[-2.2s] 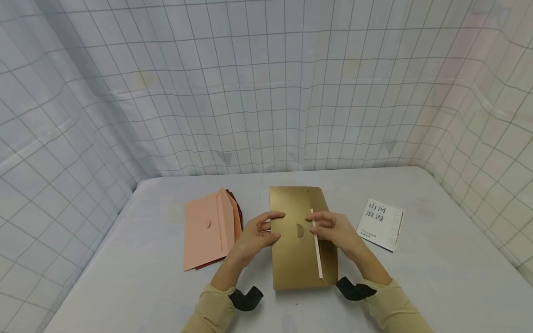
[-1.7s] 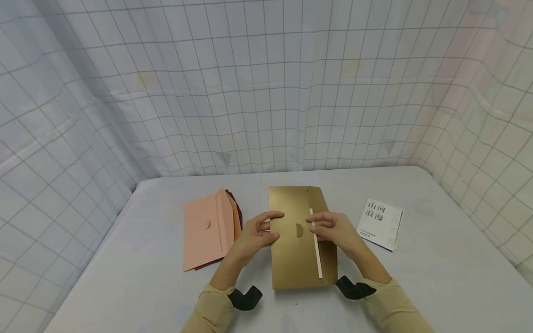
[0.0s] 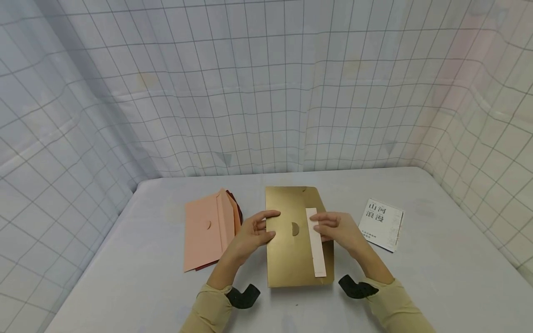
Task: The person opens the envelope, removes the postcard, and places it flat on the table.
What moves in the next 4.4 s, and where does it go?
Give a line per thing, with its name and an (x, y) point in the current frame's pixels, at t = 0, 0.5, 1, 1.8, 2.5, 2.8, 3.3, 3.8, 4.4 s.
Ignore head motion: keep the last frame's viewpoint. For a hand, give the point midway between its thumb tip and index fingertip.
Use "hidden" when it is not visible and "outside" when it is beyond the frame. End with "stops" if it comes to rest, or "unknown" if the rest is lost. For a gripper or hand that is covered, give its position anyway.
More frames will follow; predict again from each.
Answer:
gold envelope: (296, 234) (293, 233) (291, 232) (289, 230) (286, 228) (285, 228) stops
pale pink postcard with red characters: (315, 241) (314, 239) (311, 238) (310, 235) (311, 234) (311, 234) (313, 232) (315, 231) (318, 228)
left hand: (269, 223) (267, 222) (265, 220) (263, 218) (260, 217) (259, 217) stops
right hand: (305, 223) (308, 221) (310, 219) (312, 218) (315, 217) (315, 217) (317, 214) (321, 213) (324, 210)

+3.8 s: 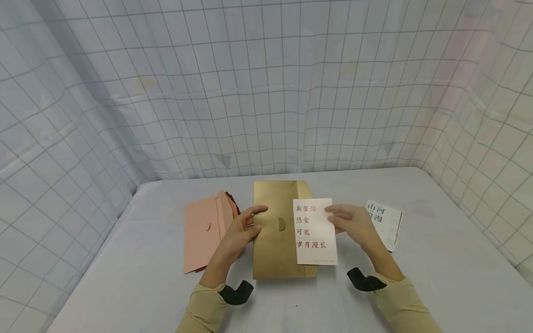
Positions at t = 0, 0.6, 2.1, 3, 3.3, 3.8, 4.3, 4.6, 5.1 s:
gold envelope: (282, 228) (281, 228) (264, 220) (246, 217) (243, 217) (235, 215) (219, 213) (212, 214) (200, 217)
pale pink postcard with red characters: (315, 231) (318, 229) (336, 217) (349, 215) (349, 215) (351, 215) (356, 216) (360, 215) (367, 216)
left hand: (256, 217) (255, 217) (235, 210) (217, 207) (214, 206) (205, 205) (188, 204) (180, 205) (166, 209)
right hand: (320, 213) (324, 211) (345, 202) (359, 202) (358, 202) (360, 203) (364, 203) (369, 204) (376, 204)

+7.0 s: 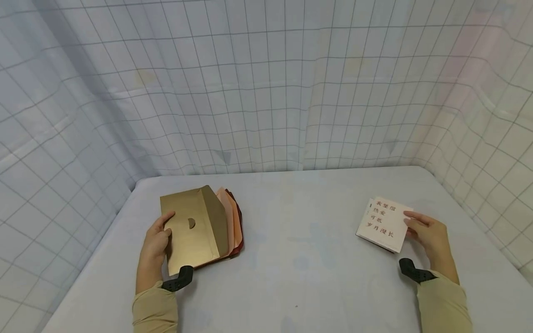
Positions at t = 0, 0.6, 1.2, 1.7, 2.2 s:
left hand: (164, 219) (168, 222) (175, 222) stops

